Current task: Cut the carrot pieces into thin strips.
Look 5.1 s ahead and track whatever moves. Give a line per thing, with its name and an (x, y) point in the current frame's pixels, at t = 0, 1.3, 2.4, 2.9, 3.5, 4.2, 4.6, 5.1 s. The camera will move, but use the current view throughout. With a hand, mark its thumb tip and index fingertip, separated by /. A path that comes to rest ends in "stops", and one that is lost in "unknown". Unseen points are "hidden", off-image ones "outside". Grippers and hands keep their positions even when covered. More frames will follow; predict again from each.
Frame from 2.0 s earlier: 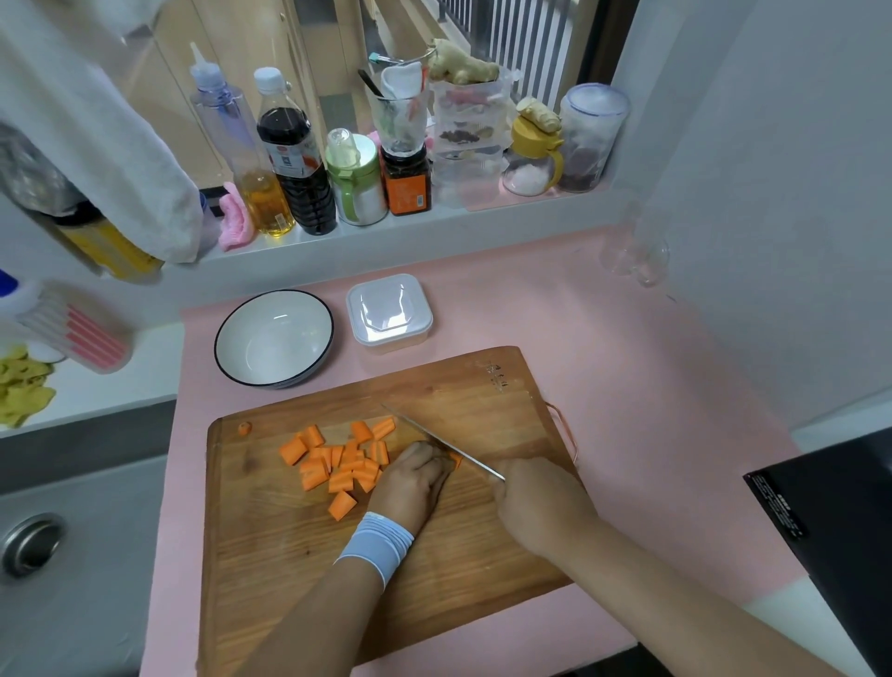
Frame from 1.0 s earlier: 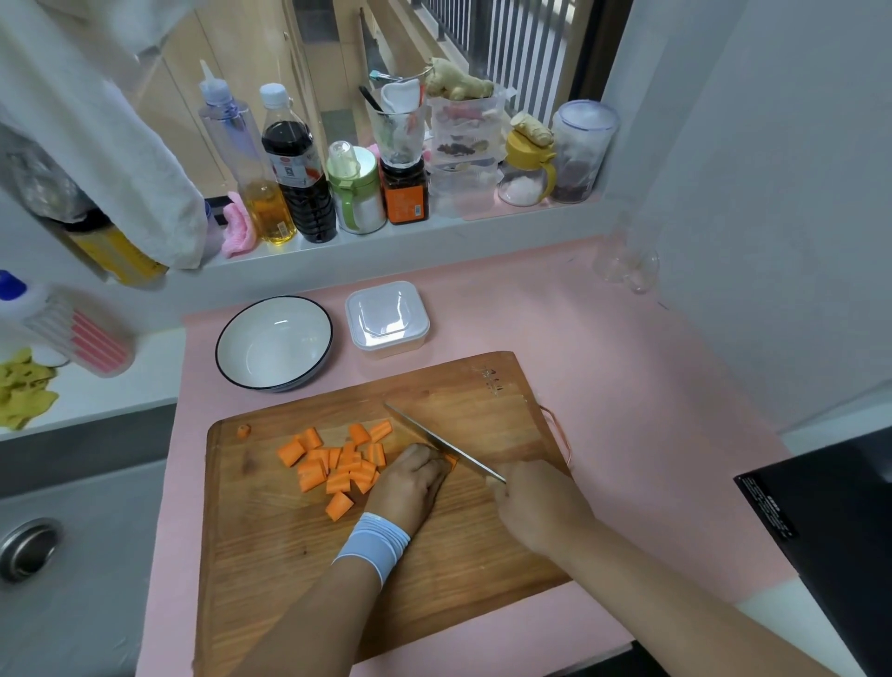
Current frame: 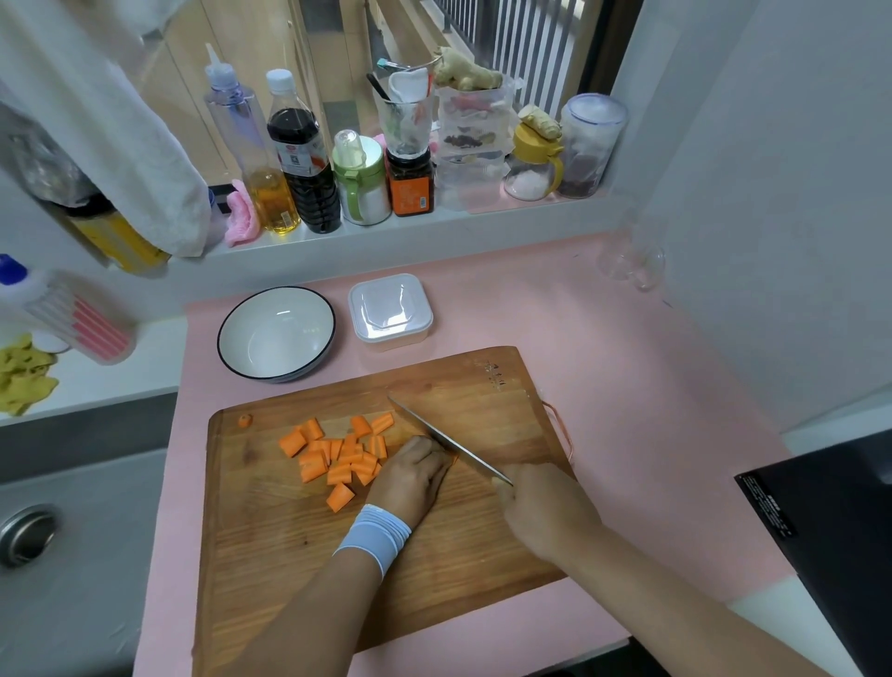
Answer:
steel cleaver with dark handle: (452, 444) (456, 447) (463, 420) (434, 468) (452, 438) (466, 407) (460, 422) (440, 436)
orange carrot piece: hidden hidden (444, 457) (431, 441) (374, 397) (450, 470) (433, 468) (441, 466)
left hand: (447, 457)/(449, 461) (447, 457)/(447, 460) (359, 438)/(374, 426) (428, 449)/(435, 437) (373, 400)/(375, 397) (446, 472)/(457, 451) (440, 482)/(427, 442) (441, 473)/(438, 463)
right hand: (496, 476)/(507, 501) (501, 481)/(509, 508) (505, 447)/(509, 465) (510, 474)/(496, 473) (525, 452)/(499, 439) (518, 453)/(507, 456) (497, 462)/(492, 483) (471, 472)/(460, 490)

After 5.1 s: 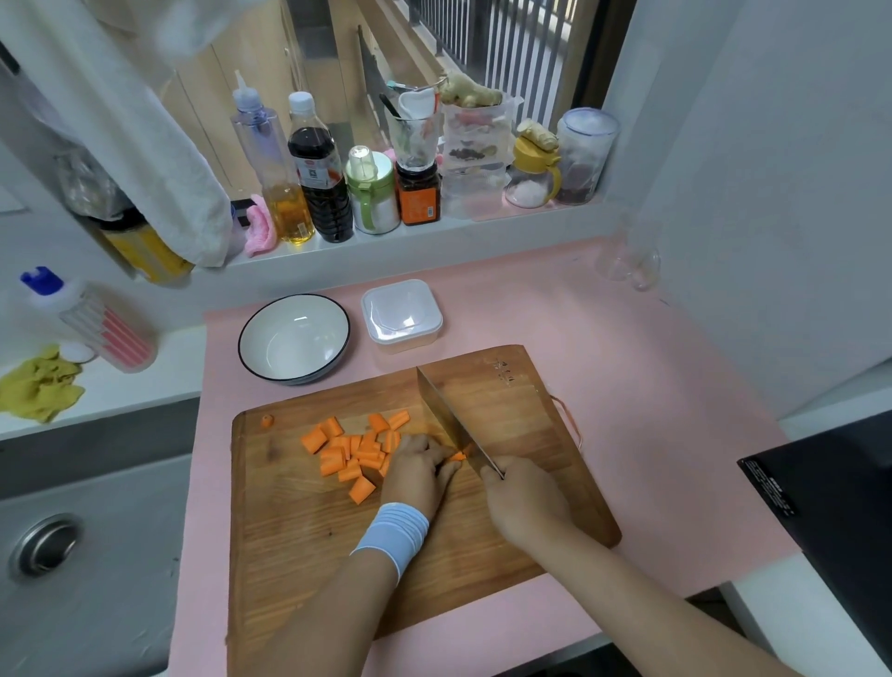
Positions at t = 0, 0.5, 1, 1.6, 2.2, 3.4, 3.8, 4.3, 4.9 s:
steel cleaver with dark handle: (457, 426) (455, 426) (450, 429) (447, 433) (447, 437) (444, 447) (442, 444) (473, 408) (474, 433)
orange carrot piece: (457, 456) (458, 458) (451, 458) (445, 459) (442, 461) (434, 467) (433, 466) (479, 432) (479, 432)
left hand: (457, 464)/(454, 455) (449, 470)/(451, 468) (446, 470)/(447, 474) (448, 472)/(448, 472) (442, 472)/(442, 477) (439, 474)/(440, 478) (439, 476)/(439, 479) (464, 444)/(465, 444) (419, 410)/(437, 414)
right hand: (487, 458)/(477, 477) (484, 462)/(477, 489) (484, 471)/(478, 500) (477, 472)/(471, 496) (480, 476)/(475, 499) (478, 487)/(473, 509) (473, 483)/(469, 504) (504, 440)/(501, 467) (529, 446)/(514, 444)

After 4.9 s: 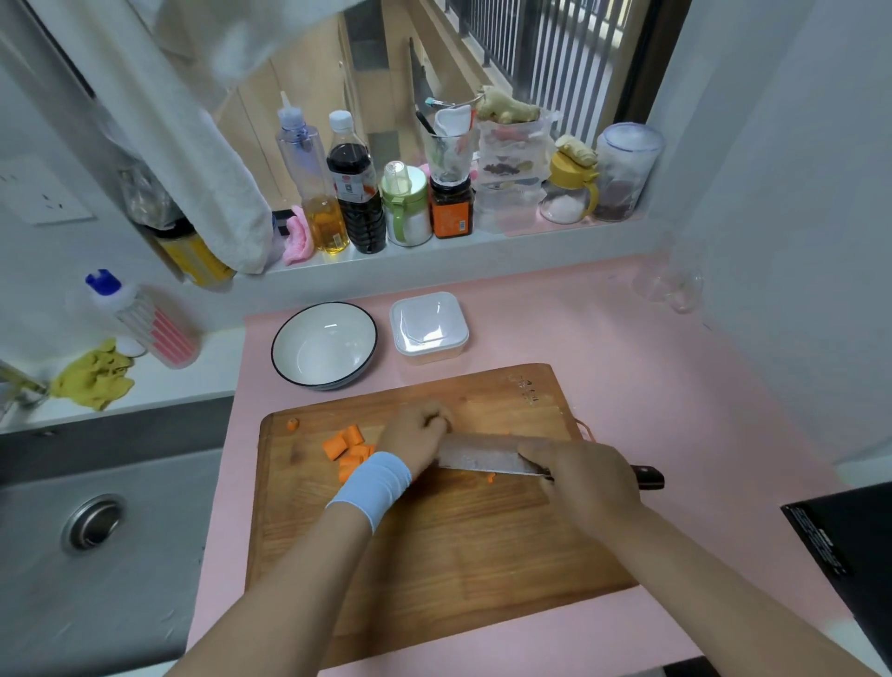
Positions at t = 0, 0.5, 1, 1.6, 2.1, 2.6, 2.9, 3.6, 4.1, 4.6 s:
steel cleaver with dark handle: (491, 454) (497, 456) (505, 425) (493, 440) (470, 422) (468, 434) (464, 446) (466, 446) (462, 440) (460, 440)
orange carrot piece: (416, 433) (416, 433) (416, 433) (416, 433) (416, 434) (461, 455) stops
left hand: (436, 426)/(454, 432) (450, 412)/(476, 402) (471, 461)/(468, 462) (430, 468)/(413, 438) (419, 435)/(414, 423) (452, 457)/(463, 454) (458, 461)/(466, 459) stops
right hand: (547, 472)/(532, 468) (560, 471)/(547, 475) (546, 457)/(546, 481) (525, 471)/(519, 493) (501, 450)/(506, 484) (506, 464)/(511, 493) (498, 468)/(500, 479) (509, 474)/(508, 489) (501, 471)/(505, 493) (502, 475)/(506, 496)

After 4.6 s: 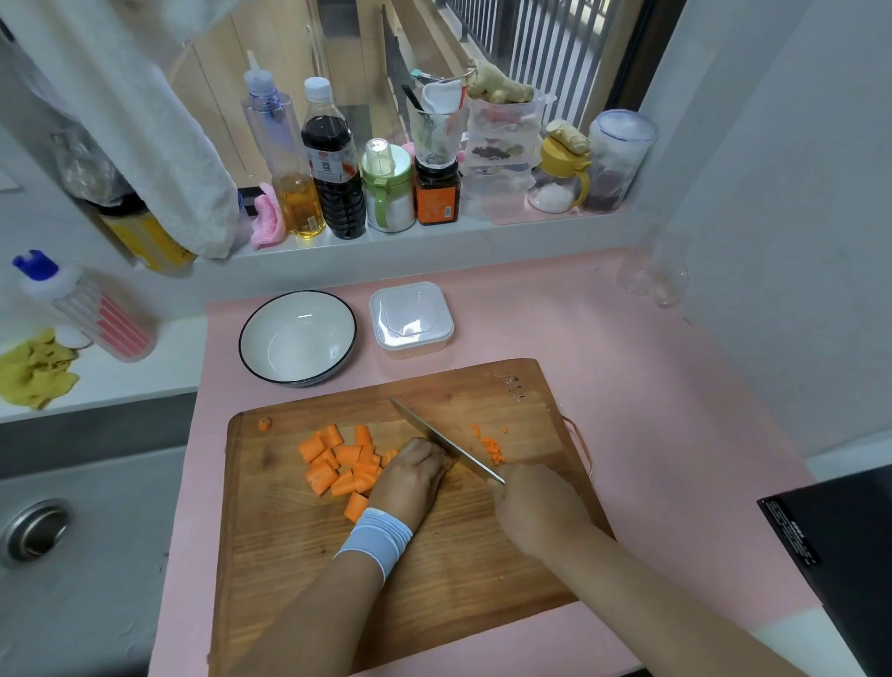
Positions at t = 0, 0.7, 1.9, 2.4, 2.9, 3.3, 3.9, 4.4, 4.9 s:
steel cleaver with dark handle: (449, 442) (451, 446) (448, 448) (449, 440) (451, 464) (449, 477) (481, 412) (474, 417) (465, 428)
orange carrot piece: (450, 458) hidden hidden hidden (459, 448) (454, 448) (435, 438) (447, 456) (443, 458)
left hand: (446, 458)/(447, 463) (446, 459)/(446, 466) (444, 469)/(447, 467) (441, 469)/(449, 466) (382, 393)/(394, 391) (452, 448)/(459, 442) (429, 436)/(439, 435) (451, 460)/(455, 433) (442, 462)/(447, 426)
right hand: (493, 479)/(497, 501) (494, 482)/(499, 504) (491, 486)/(499, 508) (485, 472)/(495, 496) (516, 470)/(494, 471) (531, 493)/(500, 477) (526, 446)/(512, 449) (510, 458)/(513, 482) (495, 464)/(493, 497)

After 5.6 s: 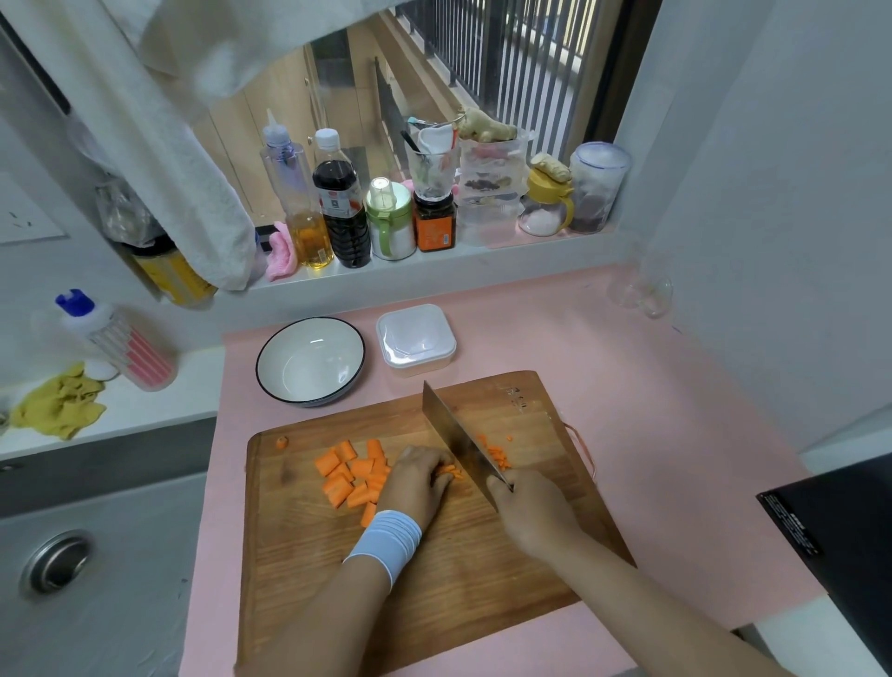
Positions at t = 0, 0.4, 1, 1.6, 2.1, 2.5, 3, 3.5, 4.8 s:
steel cleaver with dark handle: (463, 442) (462, 447) (470, 445) (462, 445) (457, 444) (453, 448) (446, 454) stops
left hand: (450, 473)/(452, 464) (457, 481)/(458, 465) (447, 484)/(444, 462) (440, 488)/(445, 472) (436, 485)/(441, 476) (450, 495)/(448, 481) (444, 489)/(444, 490) (444, 489)/(446, 490) (437, 480)/(440, 470)
right hand: (491, 472)/(496, 505) (490, 478)/(495, 512) (500, 478)/(500, 511) (491, 478)/(487, 509) (485, 478)/(481, 506) (481, 480)/(477, 511) (480, 487)/(475, 518) (475, 489)/(469, 514) (473, 489)/(467, 513)

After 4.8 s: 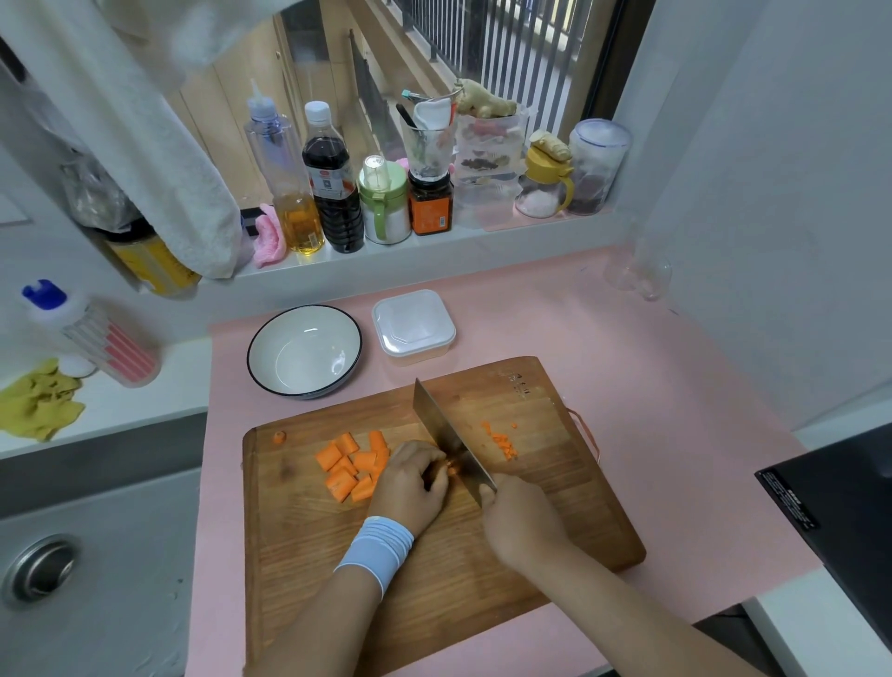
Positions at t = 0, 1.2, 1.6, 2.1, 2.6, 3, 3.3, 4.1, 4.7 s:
steel cleaver with dark handle: (452, 441) (445, 438) (482, 416) (474, 440) (504, 459) (463, 440) (436, 440) (470, 423) (452, 455)
orange carrot piece: (452, 469) (448, 474) (498, 459) stops
orange carrot piece: hidden hidden hidden hidden hidden (413, 470) (405, 472) (453, 460) (455, 455)
left hand: (443, 470)/(446, 460) (444, 481)/(446, 481) (472, 460)/(474, 463) (389, 415)/(404, 409) (465, 439)/(493, 432) (357, 436)/(378, 425) (409, 475)/(410, 445) (449, 467)/(451, 459) (452, 467)/(458, 460)
right hand: (483, 479)/(477, 503) (480, 473)/(478, 502) (515, 449)/(514, 477) (540, 455)/(521, 449) (554, 479)/(546, 482) (523, 460)/(506, 460) (475, 476)/(474, 503) (503, 456)/(502, 489) (491, 478)/(479, 461)

